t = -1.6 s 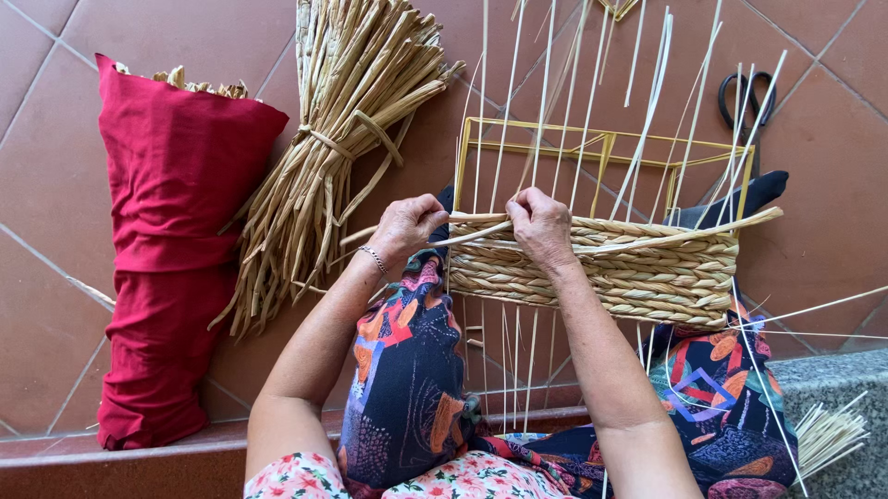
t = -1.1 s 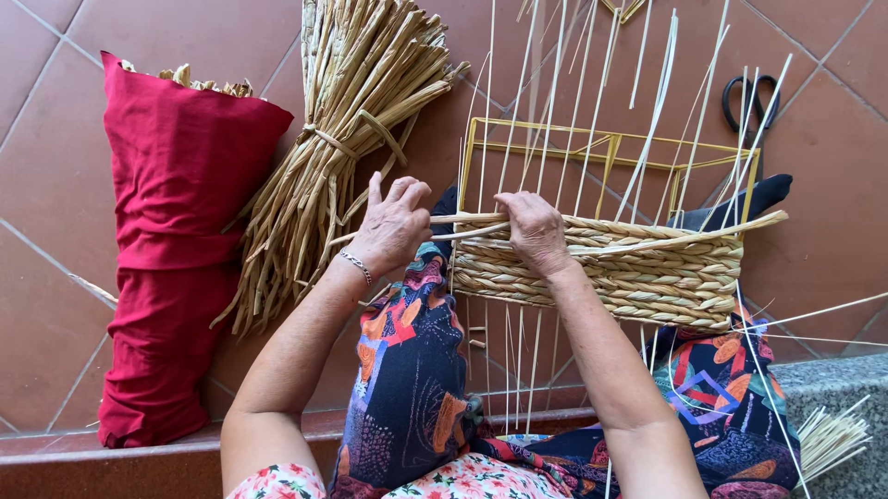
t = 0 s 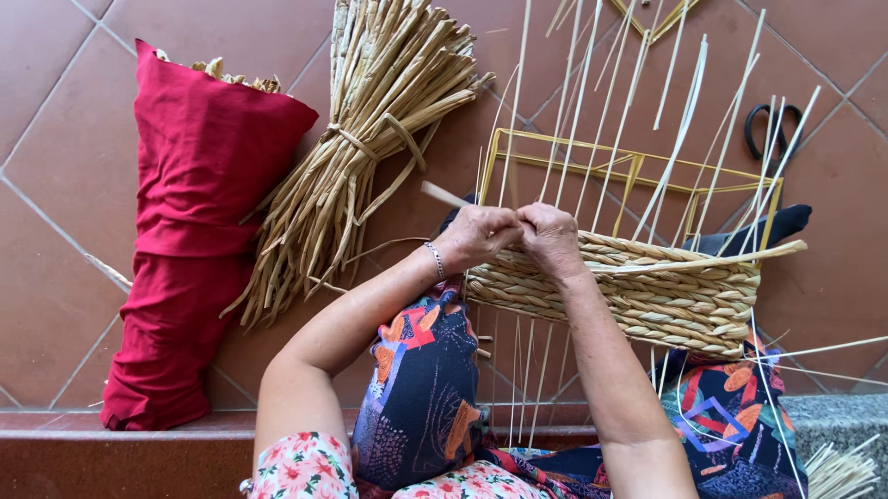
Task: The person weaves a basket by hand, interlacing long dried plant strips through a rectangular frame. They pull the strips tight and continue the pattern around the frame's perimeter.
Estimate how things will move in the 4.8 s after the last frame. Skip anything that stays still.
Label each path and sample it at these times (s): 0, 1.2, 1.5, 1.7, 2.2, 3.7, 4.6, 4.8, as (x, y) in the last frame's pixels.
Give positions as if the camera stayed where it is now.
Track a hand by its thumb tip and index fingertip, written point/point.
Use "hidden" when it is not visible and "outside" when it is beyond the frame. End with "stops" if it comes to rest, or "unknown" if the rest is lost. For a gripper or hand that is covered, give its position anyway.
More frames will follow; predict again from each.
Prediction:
tan dried plant strip: hidden outside (558, 63) (498, 78) (518, 173) (467, 206) (467, 216) (475, 209)
left hand: (520, 231)/(517, 227) outside outside/(561, 6) (495, 57)/(510, 53) (510, 186)/(496, 146) (472, 258)/(466, 251) (467, 218)/(465, 211) (470, 214)/(469, 204)
right hand: (518, 218)/(519, 217) (525, 216)/(523, 212) (552, 201)/(559, 186) (520, 204)/(537, 164) (535, 213)/(549, 198) (524, 208)/(523, 197) (512, 234)/(508, 213) (513, 231)/(506, 213)

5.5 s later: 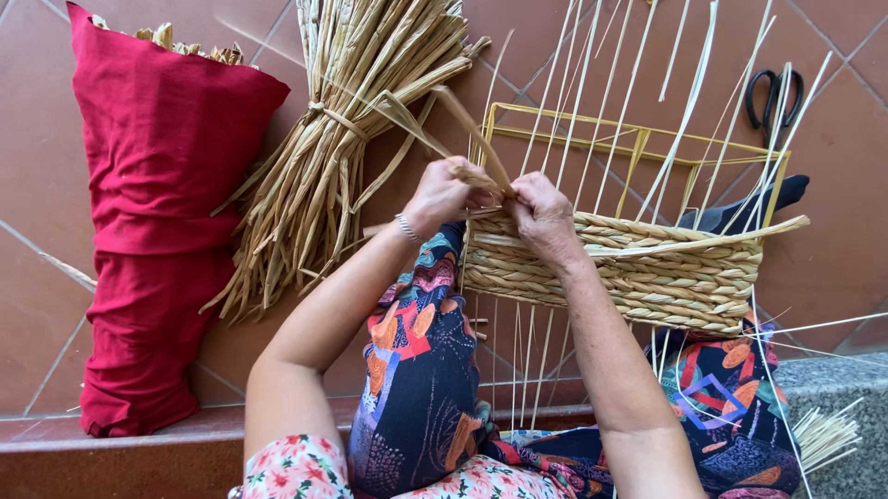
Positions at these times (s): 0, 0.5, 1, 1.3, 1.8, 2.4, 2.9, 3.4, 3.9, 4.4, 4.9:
tan dried plant strip: (479, 173) (469, 193) (451, 200) (464, 202) (467, 217) (459, 222) (467, 218) (437, 177) (437, 166) (491, 167) (558, 205)
left hand: (484, 176)/(491, 183) (469, 195)/(468, 166) (454, 251)/(443, 234) (459, 173)/(462, 154) (486, 186)/(498, 170) (445, 185)/(441, 173) (476, 222)/(473, 207) (475, 201)/(477, 198) (472, 189)/(472, 192) (478, 201)/(495, 193) (487, 195)/(483, 184)
right hand: (506, 199)/(504, 190) (499, 199)/(499, 196) (494, 192)/(488, 182) (480, 199)/(482, 189) (492, 187)/(492, 186) (490, 197)/(489, 183) (481, 195)/(478, 185) (493, 192)/(493, 189) (493, 198)/(492, 196) (501, 180)/(518, 167) (514, 197)/(509, 193)

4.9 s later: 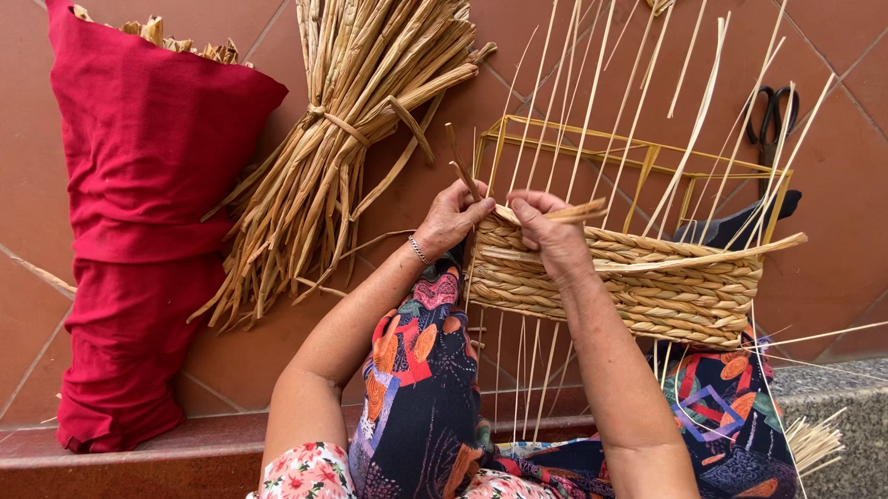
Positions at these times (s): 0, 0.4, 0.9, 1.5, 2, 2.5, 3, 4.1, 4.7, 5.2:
tied bundle of dried plant strips: (339, 122) (339, 122) (339, 122) (339, 122) (339, 122) (339, 122) (286, 233) (327, 275) (345, 241) (322, 235)
tan dried plant strip: (562, 213) (523, 264) (507, 231) (538, 258) (522, 256) (526, 257) (528, 248) (538, 240) stops
long tan dried plant strip: hidden hidden hidden hidden hidden hidden hidden outside (645, 146) (852, 118)
left hand: (492, 201)/(487, 190) (502, 205)/(503, 199) (494, 194)/(480, 180) (514, 215)/(515, 204) (504, 191)/(501, 178) (353, 180)/(271, 112) (287, 279)/(248, 224) outside/(472, 7) (366, 264)/(371, 240) (328, 262)/(333, 240)
right hand: (519, 204)/(513, 199) (502, 265)/(510, 238) (504, 208)/(510, 190) (634, 202)/(617, 193) (510, 219)/(517, 215) (519, 222)/(527, 221) (521, 220)/(525, 215) (536, 223)/(532, 212) (872, 75)/(838, 78) outside

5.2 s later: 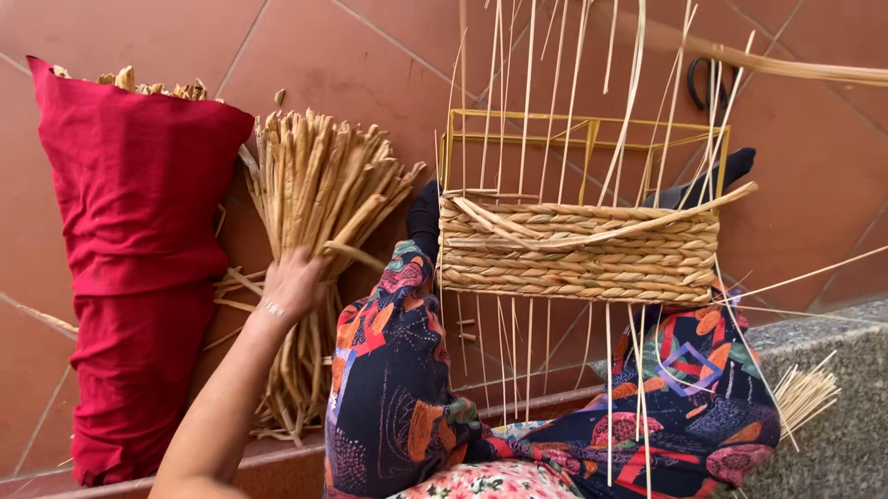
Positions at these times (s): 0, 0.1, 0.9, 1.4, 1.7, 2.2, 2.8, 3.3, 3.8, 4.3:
tan dried plant strip: (493, 223) (493, 223) (493, 240) (493, 232) (496, 212) (487, 191) hidden hidden hidden hidden
long tan dried plant strip: (763, 62) (748, 83) (633, 235) (618, 227) (620, 229) (631, 245) (636, 257) (642, 258) (658, 158) (739, 167)
left hand: (319, 283)/(322, 262) (366, 229)/(365, 214) (451, 216)/(453, 209) (463, 194)/(460, 162) (466, 193)/(469, 199) (480, 225)/(465, 214) (464, 212)/(467, 207) (476, 196)/(468, 147) (479, 222)/(495, 205) (487, 188)/(486, 184)
right hand: outside (789, 10)/(770, 28) (473, 201)/(492, 206) (484, 212)/(501, 201) (501, 228)/(499, 220) (496, 178)/(514, 183) (494, 200)/(522, 204) (527, 225)/(541, 212) (541, 169)/(549, 171) (570, 207)/(578, 206)

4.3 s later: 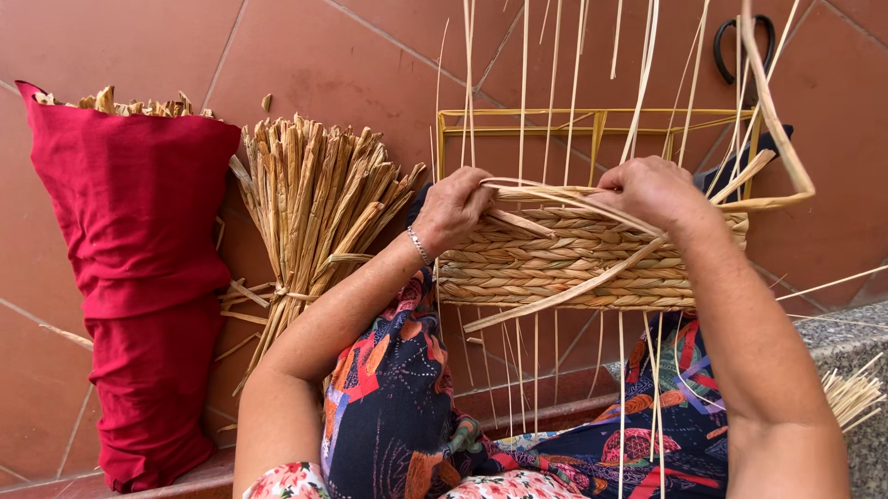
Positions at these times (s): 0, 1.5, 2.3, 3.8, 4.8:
long pale dried strip: (641, 254) (641, 254) (641, 254) (641, 254) (608, 384)
long tan dried plant strip: (777, 152) (772, 192) (615, 275) (657, 284) (625, 274)
left hand: (490, 187)/(489, 181) (501, 223)/(520, 192) (518, 211)/(519, 176) (508, 186)/(498, 194) (353, 215)/(339, 210)
right hand: (581, 202)/(591, 199) (522, 201)/(530, 198) (523, 201)/(534, 208) (550, 258)/(559, 242) (501, 394)/(503, 390)

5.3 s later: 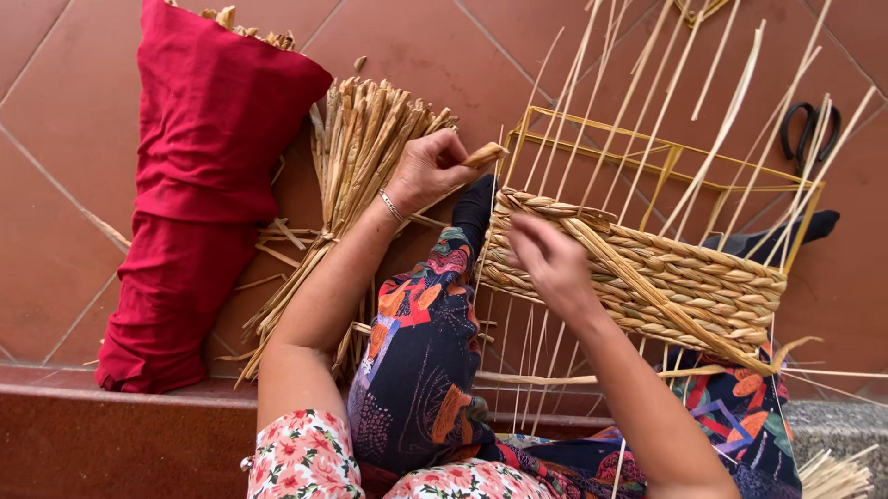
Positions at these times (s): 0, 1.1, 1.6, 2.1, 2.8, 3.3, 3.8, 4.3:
long tan dried plant strip: (659, 302) (659, 302) (659, 302) (695, 343) (685, 284) (688, 308) (721, 271) (718, 323)
long tan dried plant strip: (465, 166) (642, 101) (715, 299) (711, 266) (712, 271) (709, 228) (689, 322) (702, 336)
left hand: (474, 174)/(461, 165) (373, 231)/(366, 187) (579, 214)/(582, 205) (575, 217)/(574, 211) (584, 206)/(594, 206) (608, 248)/(580, 229) (585, 236)/(593, 226) (598, 214)/(592, 184)
right hand: (517, 239)/(512, 221) outside (620, 224)/(621, 222) (583, 221)/(596, 226) (656, 274)/(666, 272) (671, 222)/(679, 238) (607, 231)/(629, 228) (621, 251)/(631, 256)

